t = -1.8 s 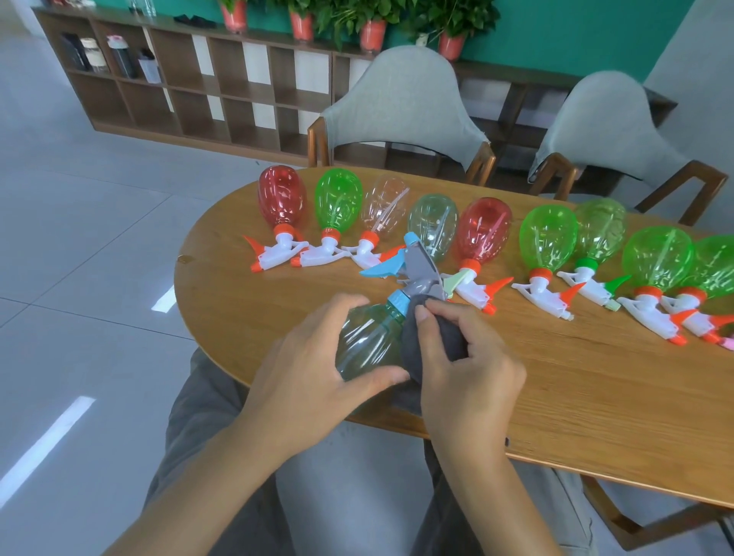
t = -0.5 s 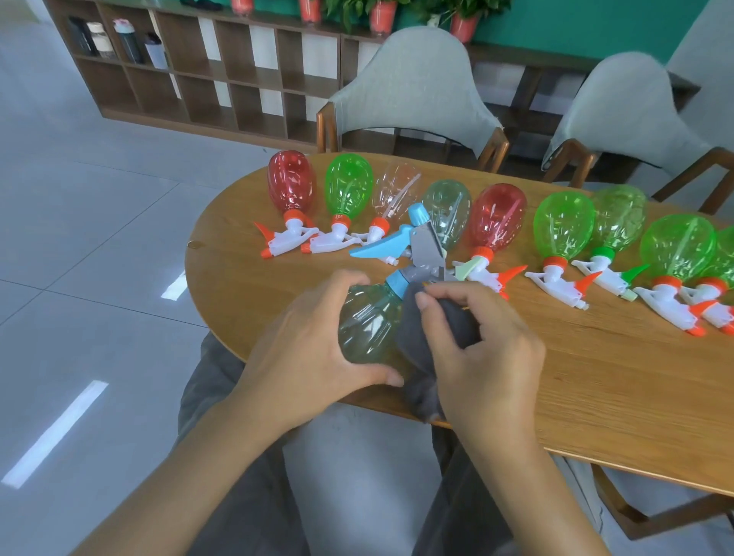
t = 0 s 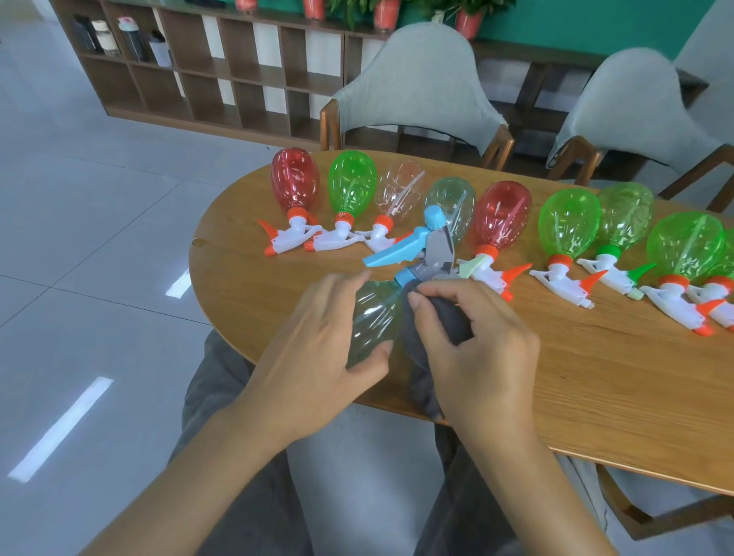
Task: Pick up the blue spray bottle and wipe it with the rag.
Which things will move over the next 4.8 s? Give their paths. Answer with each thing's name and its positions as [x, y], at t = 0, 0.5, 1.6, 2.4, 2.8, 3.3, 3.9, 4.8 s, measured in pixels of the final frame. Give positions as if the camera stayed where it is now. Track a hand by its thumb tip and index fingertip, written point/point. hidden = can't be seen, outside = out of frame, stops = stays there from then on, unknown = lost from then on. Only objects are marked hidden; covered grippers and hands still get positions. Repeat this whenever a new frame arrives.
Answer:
blue spray bottle with gray head: [387, 302] [389, 309] [392, 310] [386, 315] [386, 307] [386, 262] [377, 252] [348, 250]
dark gray rag: [445, 327] [452, 322] [451, 337] [447, 347] [459, 345] [437, 317] [413, 293] [402, 328]
left hand: [387, 345]/[373, 273] [400, 360]/[378, 282] [379, 359]/[384, 288] [377, 366]/[369, 303] [394, 361]/[374, 279] [380, 298]/[357, 252] [385, 266]/[359, 254] [369, 267]/[331, 248]
right hand: [424, 299]/[426, 293] [434, 295]/[438, 290] [482, 279]/[452, 269] [465, 300]/[447, 273] [490, 301]/[487, 297] [483, 297]/[468, 282] [422, 252]/[436, 254] [402, 292]/[422, 291]

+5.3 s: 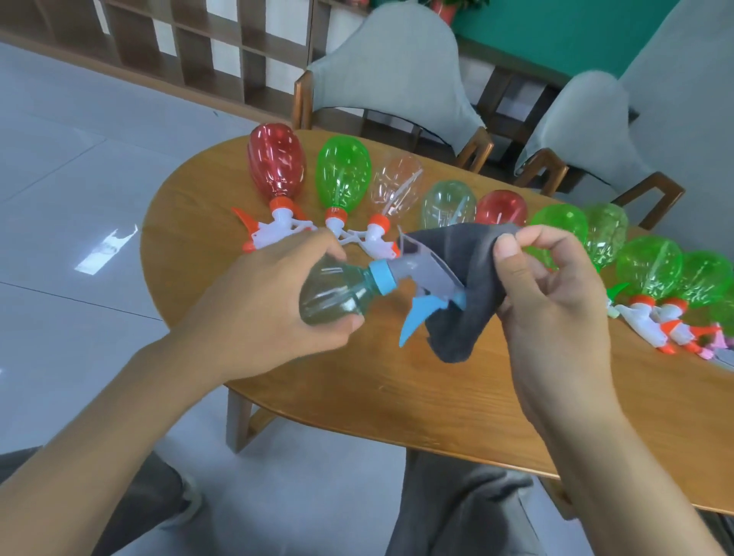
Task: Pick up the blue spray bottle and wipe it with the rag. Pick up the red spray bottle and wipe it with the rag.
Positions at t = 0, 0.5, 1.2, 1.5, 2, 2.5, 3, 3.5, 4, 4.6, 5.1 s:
blue spray bottle with gray head: [358, 284] [355, 296] [353, 284] [352, 282] [331, 258] [191, 138] [208, 143] stops
dark gray rag: [473, 281] [430, 304] [436, 324] [436, 330] [417, 320] [360, 320] [349, 330] [346, 334] [356, 335] [386, 333] [429, 347]
red spray bottle with white head: [279, 182] [279, 182] [279, 182] [279, 182] [279, 182] [279, 182] [279, 182] [279, 182] [280, 177] [341, 174] [334, 267]
left hand: [365, 319]/[345, 270] [355, 333]/[347, 273] [359, 320]/[343, 270] [360, 319]/[343, 266] [341, 296]/[326, 244] [207, 149]/[165, 122] [230, 155]/[186, 127] [279, 225]/[268, 211] [283, 238]/[271, 219] [305, 174]/[300, 158] [311, 145]/[318, 167]
right hand: [502, 240]/[500, 249] [410, 269]/[419, 267] [430, 274]/[418, 267] [440, 281]/[418, 268] [462, 256]/[423, 243] [374, 276]/[353, 265] [371, 288]/[347, 272] [369, 289]/[348, 274] [383, 293]/[362, 277] [411, 304]/[395, 291] [452, 309]/[447, 298]

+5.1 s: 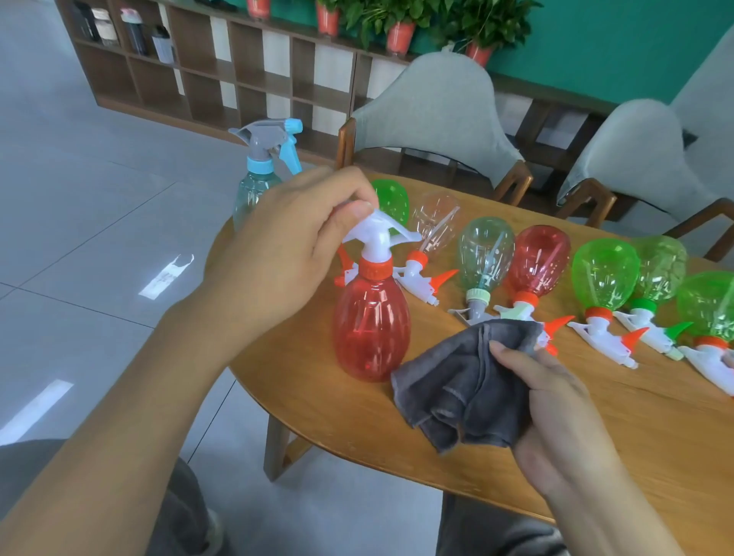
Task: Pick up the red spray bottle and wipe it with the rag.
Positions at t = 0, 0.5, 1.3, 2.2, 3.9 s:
dark gray rag: [467, 385] [465, 351] [392, 342] [389, 376] [355, 350]
red spray bottle with white head: [373, 303] [349, 319] [352, 325] [347, 324] [331, 313]
left hand: [354, 198]/[360, 215] [383, 219]/[384, 232] [381, 232]/[396, 259] [366, 238]/[378, 260] [377, 225]/[384, 189]
right hand: [490, 348]/[485, 336] [485, 329]/[477, 316] [400, 336]/[362, 314] [385, 354]/[384, 335] [365, 328]/[367, 312]

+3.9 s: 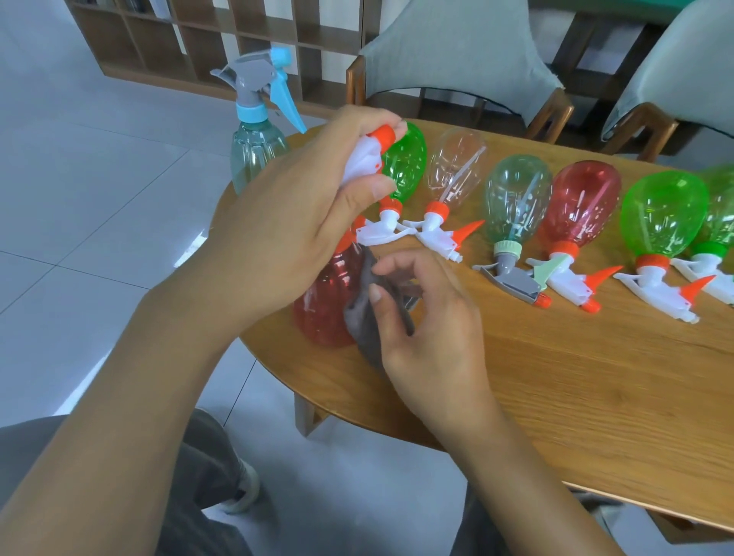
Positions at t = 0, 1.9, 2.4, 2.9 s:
dark gray rag: [367, 315] [342, 304] [335, 309] [345, 340]
red spray bottle with white head: [338, 275] [297, 304] [310, 285] [324, 264]
left hand: [381, 167]/[389, 122] [364, 160]/[378, 143] unknown
right hand: [377, 290]/[378, 273] [356, 273]/[382, 260] [351, 273]/[386, 269] [365, 317]/[378, 297]

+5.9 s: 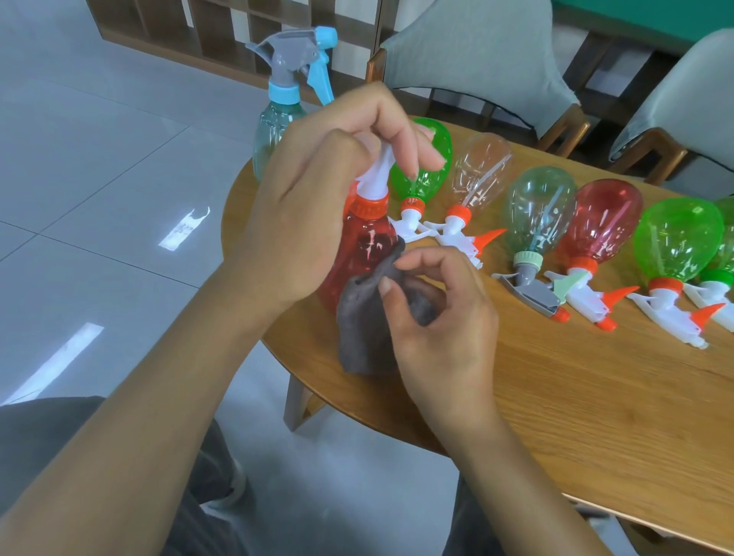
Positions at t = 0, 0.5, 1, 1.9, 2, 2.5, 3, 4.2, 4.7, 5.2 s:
dark gray rag: [367, 315] [381, 318] [377, 289] [373, 323] [372, 324] [383, 294] [371, 285] [388, 303] [369, 297] [377, 302]
red spray bottle with white head: hidden [355, 234] [367, 221] [363, 234] [362, 233] [367, 227] [374, 211] [361, 241] stops
right hand: [389, 280]/[403, 267] [405, 285]/[427, 266] [400, 245]/[421, 226] [385, 300]/[413, 265] [386, 307]/[410, 271] [407, 248]/[432, 222] [395, 243]/[407, 226] [402, 252]/[428, 226] [386, 258]/[402, 242] [388, 250]/[399, 234]

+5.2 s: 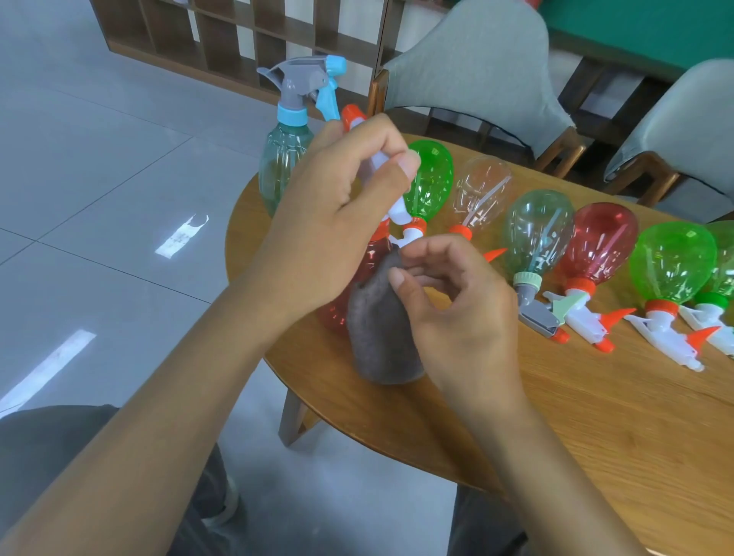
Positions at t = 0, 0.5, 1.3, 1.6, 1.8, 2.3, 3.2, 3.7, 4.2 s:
dark gray rag: [381, 322] [376, 351] [370, 316] [373, 316] [376, 345] [378, 350] [370, 307] [375, 328] [377, 345]
red spray bottle with white head: [367, 261] [368, 270] [326, 318] [347, 281] [358, 275] [356, 268] [344, 292] [357, 278] [354, 266]
left hand: [408, 155]/[405, 184] [415, 170]/[408, 181] [392, 179]/[419, 188] [405, 156]/[426, 151] [403, 159]/[428, 150] [401, 157]/[406, 64] [411, 154]/[399, 166] [409, 148]/[400, 168] [390, 239]/[355, 162]
right hand: [392, 271]/[403, 256] [385, 324]/[400, 288] [384, 279]/[402, 256] [381, 268]/[407, 234] [381, 296]/[403, 262] [386, 318]/[402, 282] [393, 281]/[405, 260] [387, 285]/[406, 261] [388, 320]/[400, 298]

